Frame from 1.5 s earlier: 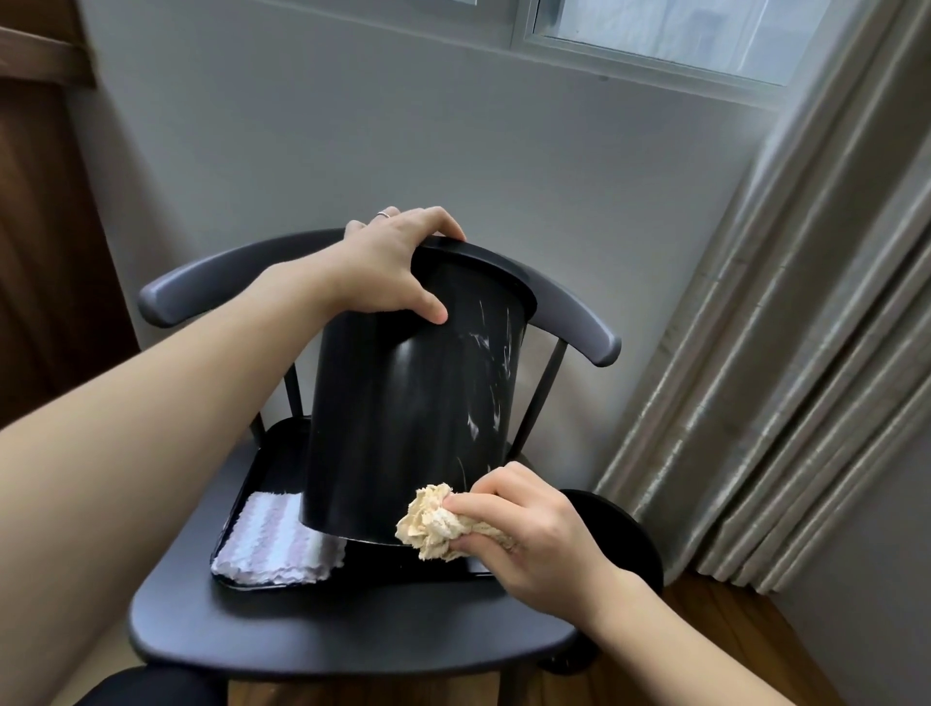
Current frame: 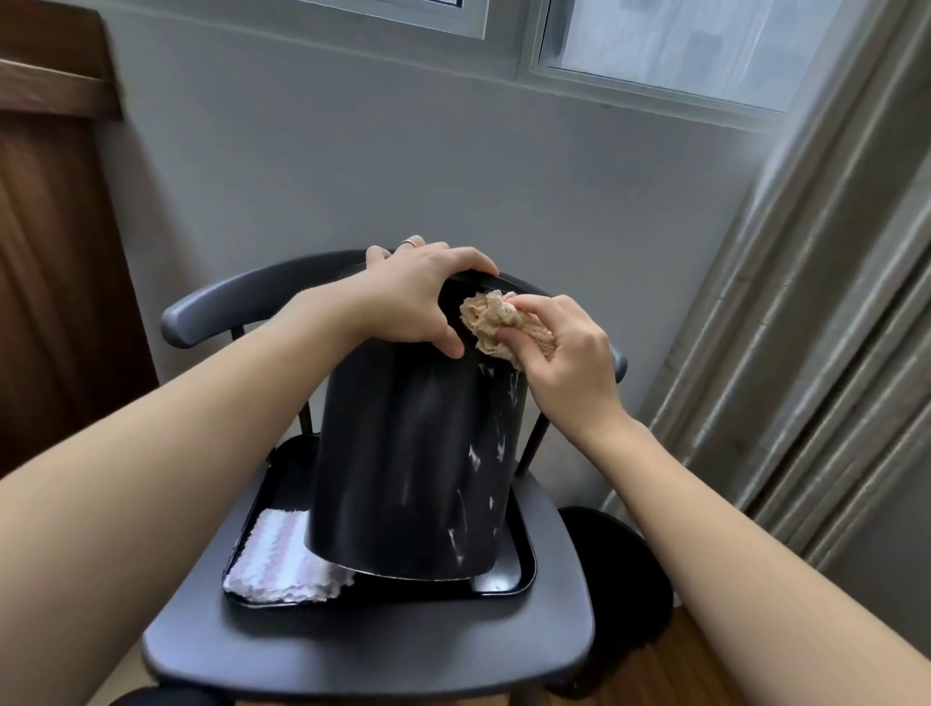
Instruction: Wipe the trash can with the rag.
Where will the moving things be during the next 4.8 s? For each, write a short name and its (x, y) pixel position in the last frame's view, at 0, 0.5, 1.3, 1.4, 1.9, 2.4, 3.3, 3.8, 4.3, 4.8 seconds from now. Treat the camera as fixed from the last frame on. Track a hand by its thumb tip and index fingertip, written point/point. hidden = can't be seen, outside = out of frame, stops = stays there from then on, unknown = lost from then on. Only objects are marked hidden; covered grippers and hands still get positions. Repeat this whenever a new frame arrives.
plain black trash can: (417, 429) (431, 421) (427, 422) (428, 421) (423, 414) (424, 410) (420, 399) (421, 418) (423, 419) (421, 403)
beige rag: (496, 325) (479, 355) (480, 352) (476, 355) (468, 400) (449, 466) (450, 433) (462, 376) (466, 349) (457, 434)
left hand: (463, 351)/(493, 267) (452, 340)/(491, 262) (446, 336)/(486, 259) stops
right hand: (503, 328)/(507, 302) (483, 370)/(491, 340) (493, 357)/(501, 327) (485, 368)/(495, 338) (482, 404)/(489, 376) (468, 468)/(470, 440) (465, 435)/(470, 409) (476, 381)/(479, 354) (476, 358)/(478, 331) (471, 441)/(479, 414)

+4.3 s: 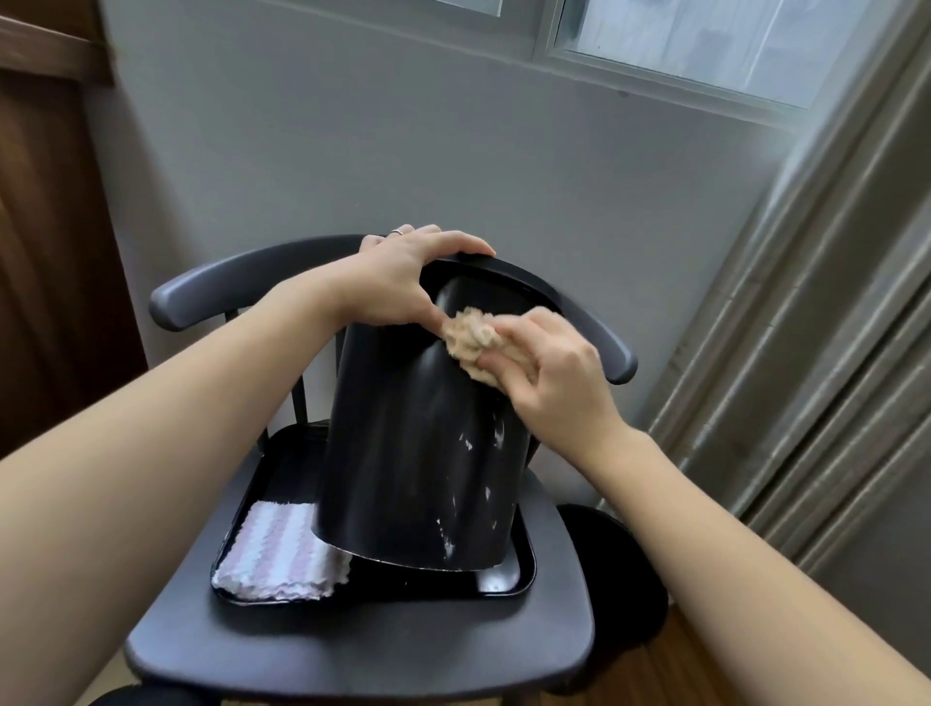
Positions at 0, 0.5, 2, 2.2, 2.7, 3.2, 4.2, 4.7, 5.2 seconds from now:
beige rag: (474, 342) (463, 431) (435, 554) (463, 483) (447, 546) (449, 537) (483, 316) (486, 357) (471, 385)
right hand: (485, 351)/(488, 324) (477, 439)/(485, 411) (459, 552)/(454, 529) (478, 480)/(484, 459) (466, 547)/(466, 518) (467, 534)/(467, 506) (503, 318)/(507, 291) (498, 366)/(503, 341) (484, 395)/(493, 369)

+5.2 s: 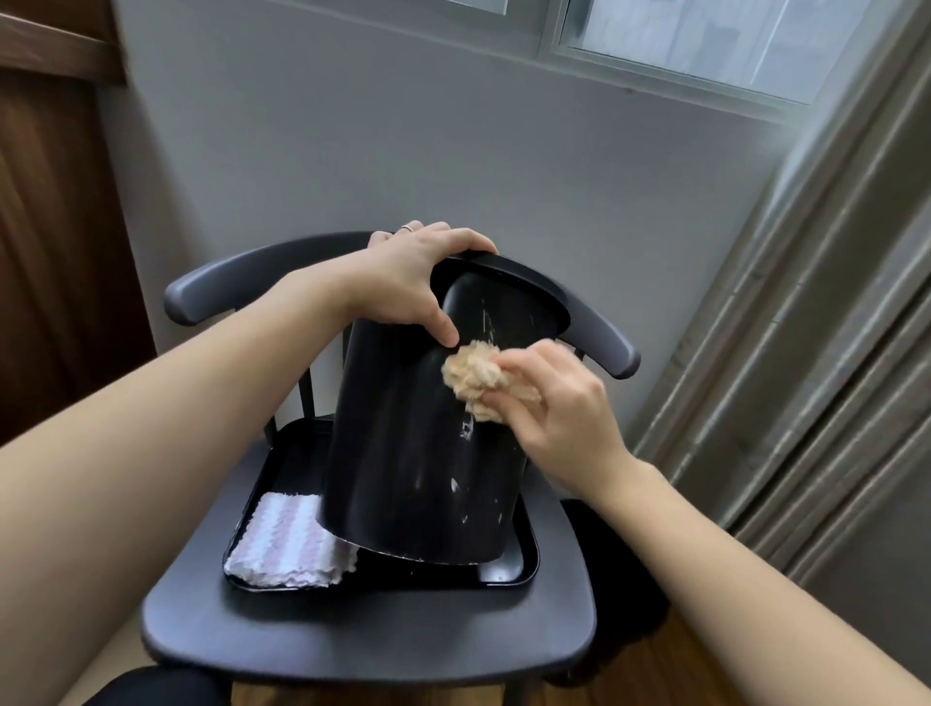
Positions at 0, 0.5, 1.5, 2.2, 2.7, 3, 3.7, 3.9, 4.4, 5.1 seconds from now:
beige rag: (476, 378) (457, 465) (485, 353) (489, 327) (485, 362) (488, 358) (470, 438) (465, 441) (469, 435) (451, 490)
right hand: (489, 388)/(497, 363) (474, 475)/(478, 452) (497, 355)/(503, 326) (501, 330)/(497, 299) (496, 365)/(497, 337) (499, 359)/(500, 332) (483, 444)/(488, 415) (485, 441)/(483, 415) (484, 435)/(487, 409) (466, 482)/(468, 455)

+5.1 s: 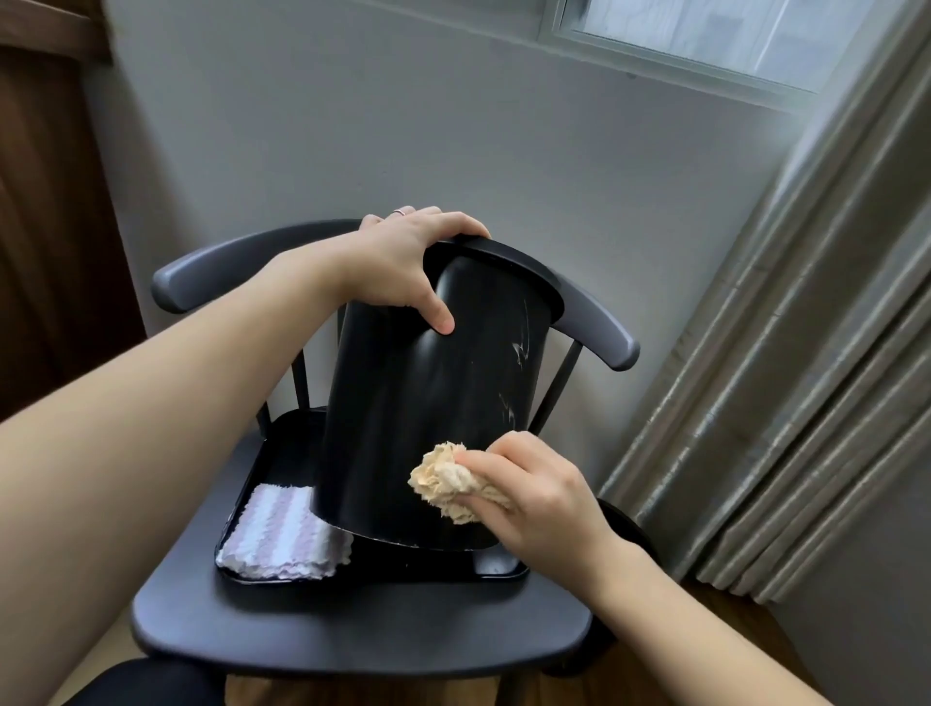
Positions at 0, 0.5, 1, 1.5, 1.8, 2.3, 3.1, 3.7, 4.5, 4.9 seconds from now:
beige rag: (447, 482) (438, 502) (450, 516) (465, 499) (459, 503) (474, 392) (479, 353) (508, 305) (515, 333) (531, 332)
left hand: (452, 325)/(489, 232) (450, 326)/(487, 232) (453, 323)/(482, 232) (481, 318)/(493, 228) (472, 314)/(492, 224) (465, 319)/(504, 233) stops
right hand: (462, 474)/(464, 446) (449, 496)/(454, 469) (464, 506)/(468, 482) (470, 502)/(494, 480) (469, 516)/(491, 492) (495, 396)/(497, 373) (502, 353)/(505, 331) (519, 312)/(524, 286) (516, 350)/(511, 328) (532, 331)/(540, 325)

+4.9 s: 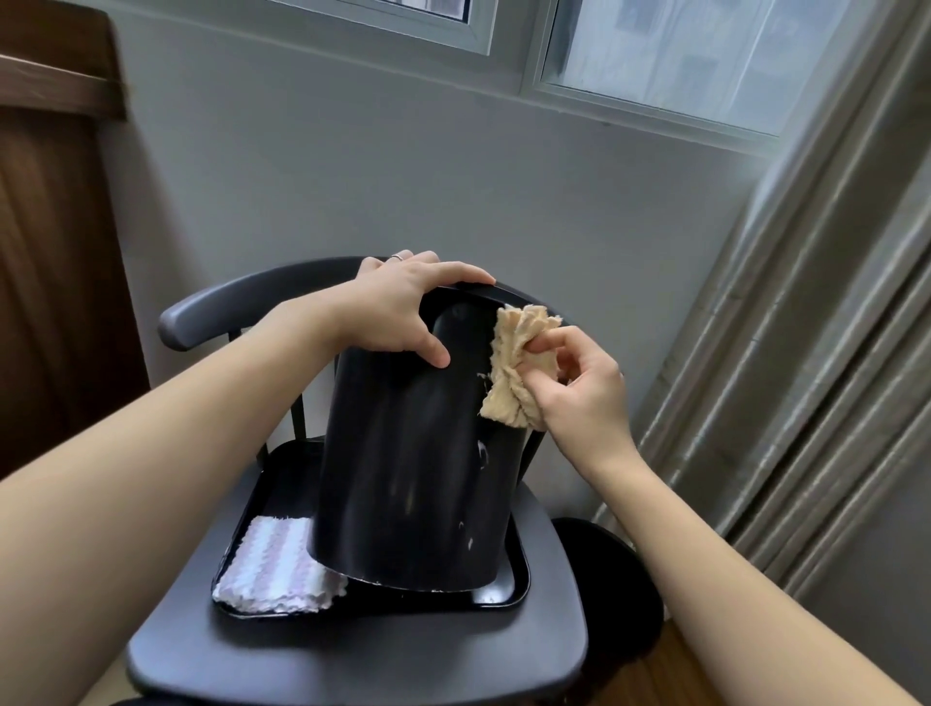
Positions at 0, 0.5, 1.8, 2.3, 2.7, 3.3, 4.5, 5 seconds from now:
plain black trash can: (423, 437) (421, 436) (422, 440) (422, 439) (418, 436) (415, 433) (408, 420) (406, 420)
beige rag: (516, 364) (501, 375) (499, 371) (479, 339) (467, 377) (473, 340) (449, 453) (444, 468)
right hand: (518, 362)/(524, 357) (496, 383)/(511, 357) (500, 348)/(512, 331) (489, 347)/(491, 325) (482, 376)/(473, 353) (493, 342)/(488, 318) (475, 444)/(459, 418) (462, 461)/(456, 426)

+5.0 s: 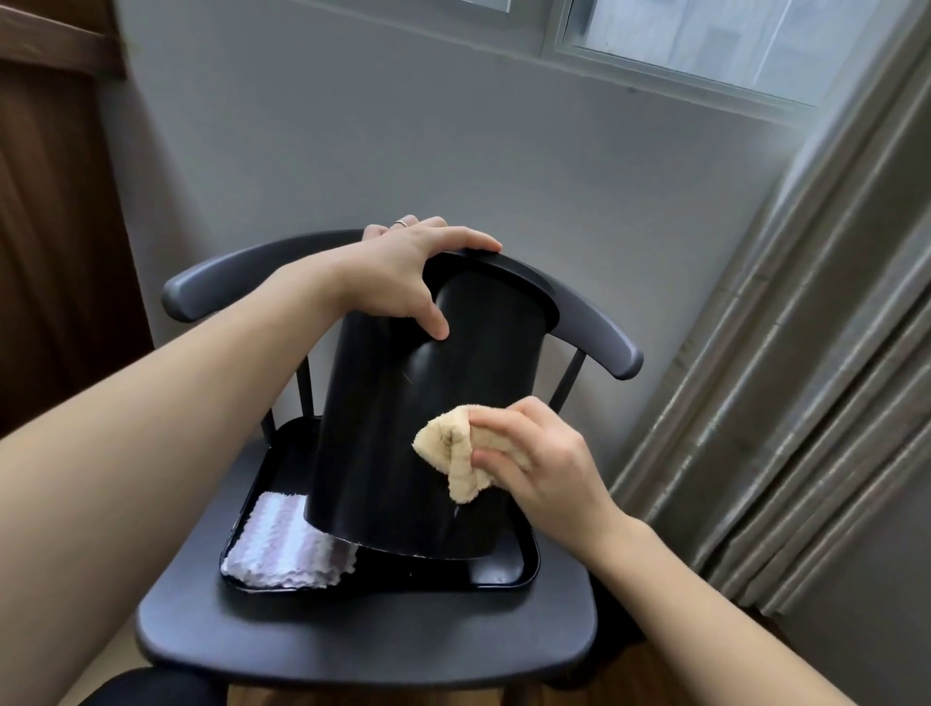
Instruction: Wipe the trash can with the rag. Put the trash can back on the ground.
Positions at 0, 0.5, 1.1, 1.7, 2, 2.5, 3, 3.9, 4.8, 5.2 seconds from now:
plain black trash can: (417, 399) (422, 401) (419, 398) (430, 406) (482, 455) outside outside (856, 679) (804, 639) (819, 645)
beige rag: (457, 448) (441, 505) (470, 442) (499, 479) (570, 512) outside outside outside outside (871, 702)
left hand: (444, 330)/(502, 244) (442, 329)/(499, 243) (442, 329)/(496, 241) (460, 303)/(499, 242) (499, 342)/(556, 274) (800, 510)/(915, 408) outside (832, 643)/(853, 634) (782, 698)/(782, 683) (751, 645)/(727, 599)
right hand: (476, 442)/(470, 406) (463, 491)/(455, 460) (492, 440)/(485, 408) (509, 477)/(514, 459) (578, 507)/(587, 486) outside outside outside (901, 705)/(899, 691) (880, 685)/(879, 672)

